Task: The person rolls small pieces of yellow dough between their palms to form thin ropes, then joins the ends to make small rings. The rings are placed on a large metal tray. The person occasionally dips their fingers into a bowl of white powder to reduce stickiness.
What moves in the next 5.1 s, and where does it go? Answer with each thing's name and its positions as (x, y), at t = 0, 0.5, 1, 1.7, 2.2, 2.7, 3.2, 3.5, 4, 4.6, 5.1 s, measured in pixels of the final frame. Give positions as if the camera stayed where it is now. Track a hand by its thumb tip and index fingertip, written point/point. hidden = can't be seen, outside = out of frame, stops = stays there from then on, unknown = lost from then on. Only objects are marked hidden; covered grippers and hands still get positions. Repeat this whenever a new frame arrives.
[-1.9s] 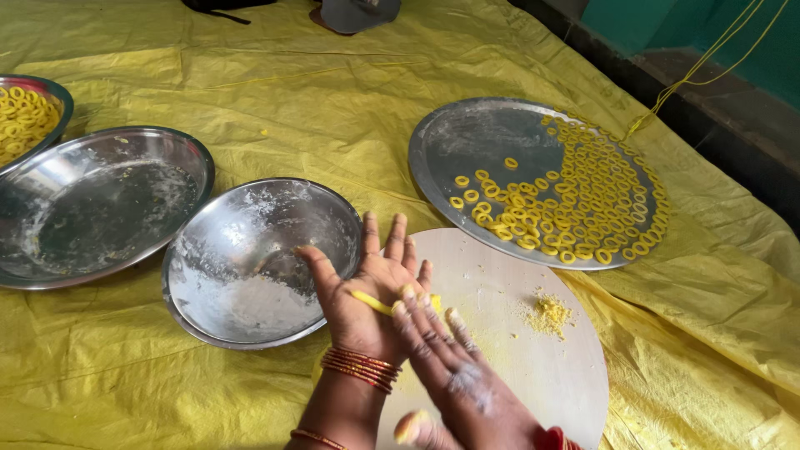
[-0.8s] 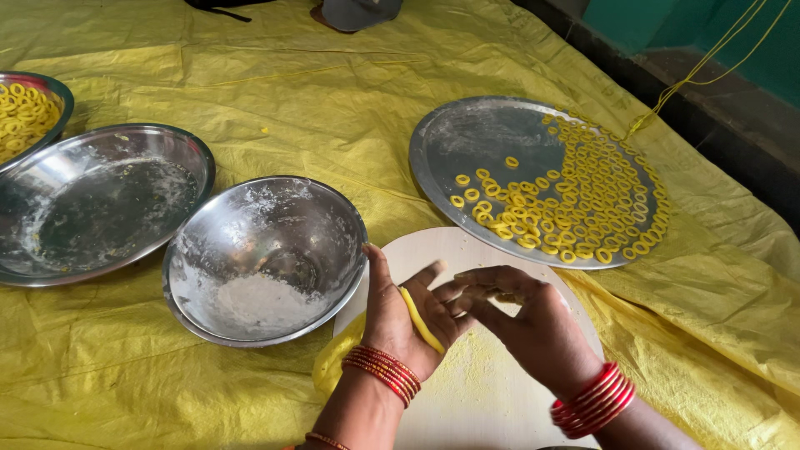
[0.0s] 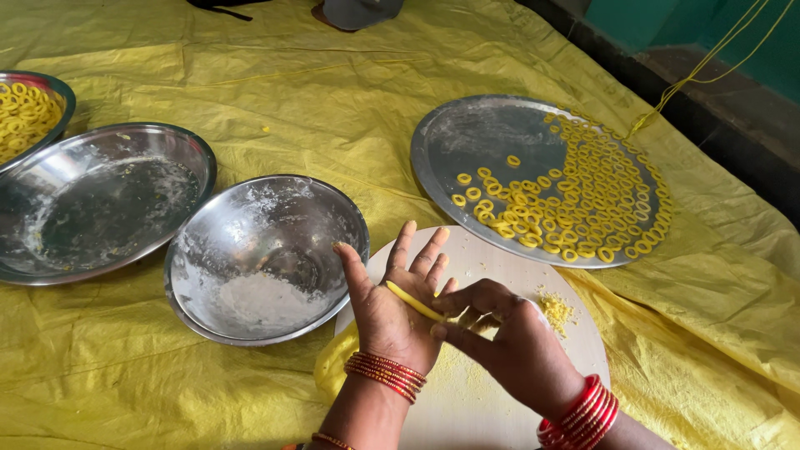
small yellow dough piece: (416, 304) (465, 281) (482, 260) (481, 271) (473, 283) (476, 290) (473, 300) (466, 286) (473, 287) stops
left hand: (332, 246)/(414, 220) (453, 257)/(467, 274) (457, 271)/(462, 262) (455, 266)/(455, 259) (462, 274)/(467, 275) (462, 285)/(468, 285) (464, 292)/(463, 278) (448, 277)/(456, 274) (463, 286)/(469, 281) (466, 289)/(462, 269) (458, 278)/(462, 276)
right hand: (440, 334)/(446, 308) (503, 282)/(497, 268) (518, 263)/(502, 251) (517, 261)/(507, 250) (486, 281)/(478, 276) (484, 282)/(481, 275) (480, 299)/(475, 292) (486, 291)/(477, 258) (484, 290)/(482, 274) (484, 292)/(481, 277) (487, 283)/(480, 275)

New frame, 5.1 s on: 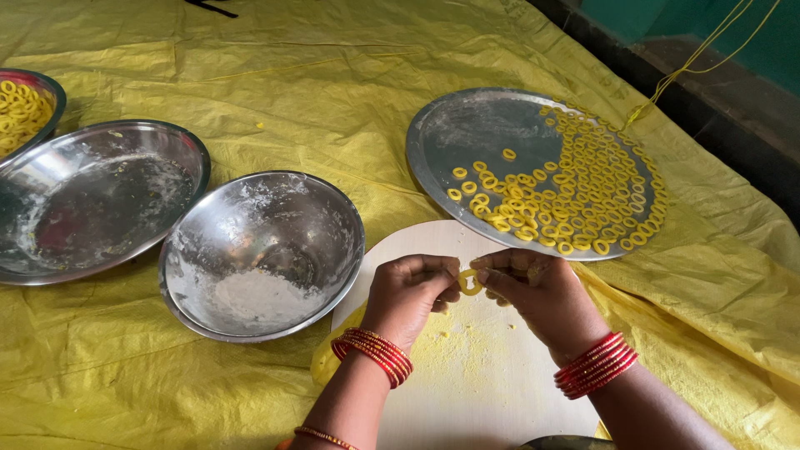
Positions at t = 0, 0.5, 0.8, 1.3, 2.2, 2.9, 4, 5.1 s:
small yellow dough piece: (470, 283) (468, 275) (468, 278) (467, 273) (474, 281) hidden hidden (375, 222)
left hand: (454, 272)/(459, 270) (448, 270)/(452, 266) (446, 270)/(451, 263) (441, 261)/(456, 265) (454, 281)/(454, 267) (428, 249)/(430, 243) (310, 239)/(280, 244) (330, 228)/(312, 228)
right hand: (484, 276)/(477, 268) (487, 273)/(478, 262) (491, 271)/(476, 260) (491, 278)/(480, 260) (487, 279)/(481, 268) (529, 185)/(538, 157) (403, 247)/(406, 233) (370, 241)/(378, 225)

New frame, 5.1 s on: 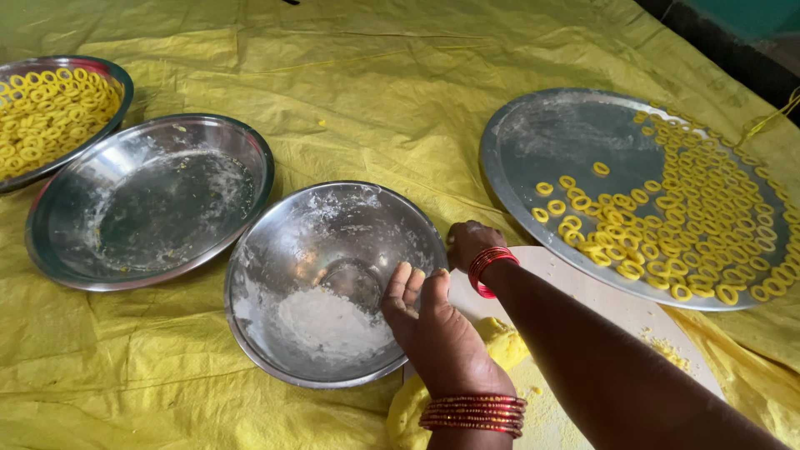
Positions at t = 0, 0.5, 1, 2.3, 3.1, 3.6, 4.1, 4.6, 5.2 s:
small yellow dough piece: (450, 240) (525, 203) hidden hidden hidden hidden hidden hidden hidden
small yellow dough piece: hidden hidden hidden (569, 326) (556, 413) (604, 397) hidden hidden (563, 329)
left hand: (439, 273)/(408, 264) (436, 272)/(407, 264) (445, 284)/(411, 268) (501, 319)/(478, 301) (497, 330)/(538, 317) (566, 345)/(609, 320) (582, 321)/(632, 311) (611, 351)/(602, 320) (559, 314)/(563, 307)
right hand: (445, 262)/(452, 243) (535, 194)/(526, 190) (537, 268)/(530, 254) (566, 332)/(565, 316) outside/(569, 407) (614, 414)/(633, 332) (622, 398)/(629, 311) (644, 386)/(645, 355) (610, 355)/(615, 339)

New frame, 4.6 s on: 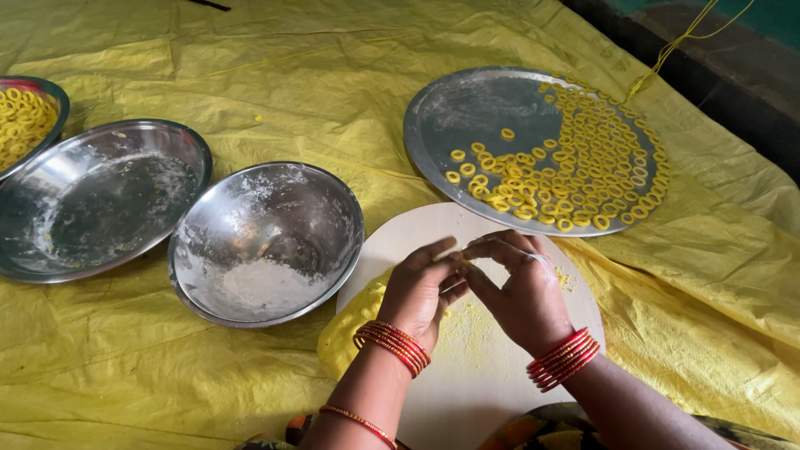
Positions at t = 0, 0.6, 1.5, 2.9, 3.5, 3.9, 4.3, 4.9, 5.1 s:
small yellow dough piece: hidden (422, 247) (420, 256) hidden (449, 257) (435, 265) (409, 290) (421, 290) (423, 288)
left hand: (455, 258)/(456, 240) (416, 235)/(423, 232) (414, 242)/(425, 232) (414, 244)/(502, 231) (364, 241)/(439, 219) (347, 236)/(423, 214) (319, 242)/(389, 211) (354, 240)/(421, 213) (363, 239)/(419, 216)
right hand: (468, 274)/(468, 252) (466, 268)/(473, 257) (487, 266)/(475, 244) (484, 254)/(488, 207) (447, 303)/(458, 231) (442, 329)/(450, 249) (505, 301)/(442, 275) (426, 336)/(435, 255) (425, 355)/(435, 262)

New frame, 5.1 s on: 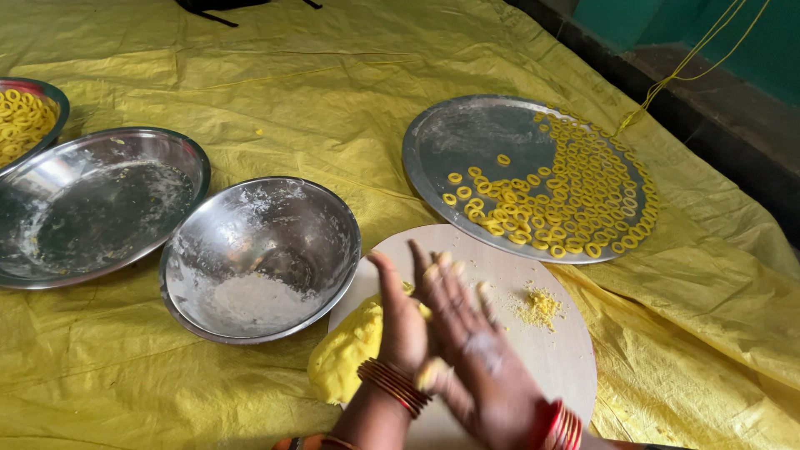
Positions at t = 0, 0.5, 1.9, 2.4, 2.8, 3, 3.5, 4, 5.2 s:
small yellow dough piece: (424, 310) (426, 308) (416, 287) (413, 319) (418, 312) (421, 309) (423, 306) (425, 304) (411, 285)
left hand: (365, 258)/(421, 236) (375, 258)/(453, 251) (340, 255)/(418, 232) (326, 264)/(406, 233) (332, 262)/(397, 235) (366, 266)/(441, 245) (334, 256)/(425, 215) (341, 261)/(430, 227) (337, 259)/(418, 224)
right hand: (425, 380)/(437, 284) (419, 369)/(433, 276) (431, 366)/(443, 277) (499, 315)/(453, 287) (398, 394)/(395, 319) (425, 355)/(432, 272) (486, 327)/(443, 272) (545, 271)/(463, 240) (429, 377)/(436, 279)

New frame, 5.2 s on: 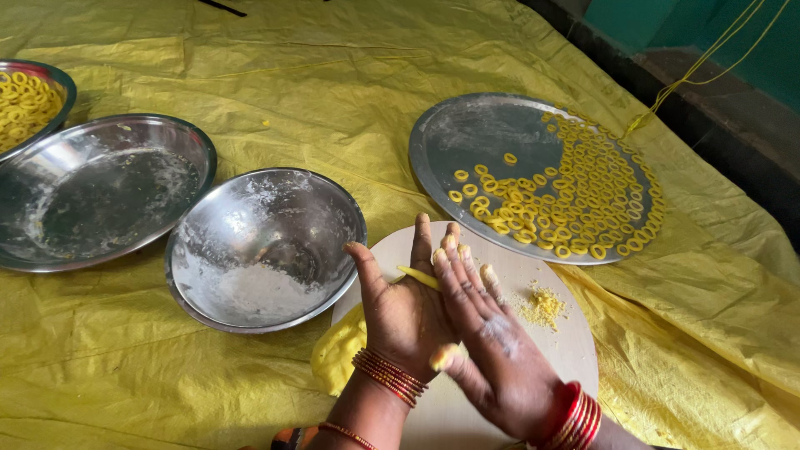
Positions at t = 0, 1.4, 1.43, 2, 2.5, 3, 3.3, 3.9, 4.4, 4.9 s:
small yellow dough piece: (422, 278) (432, 304) (440, 296) (444, 296) (433, 288) (496, 275) (489, 266) (482, 287) (486, 291) (479, 295)
left hand: (349, 249)/(430, 216) (373, 259)/(448, 238) (379, 260)/(457, 237) (386, 257)/(473, 240) (378, 232)/(437, 221) (468, 280)/(473, 272) (460, 268)/(461, 259) (464, 273)/(472, 270) (474, 272)/(477, 282) (471, 275)/(469, 277)
right hand: (440, 369)/(449, 272) (434, 354)/(447, 271) (437, 344)/(452, 263) (444, 324)/(458, 248) (464, 316)/(465, 295) (529, 278)/(519, 264) (535, 269)/(524, 254) (502, 276)/(491, 263) (491, 288)/(485, 275) (489, 295)/(487, 276)

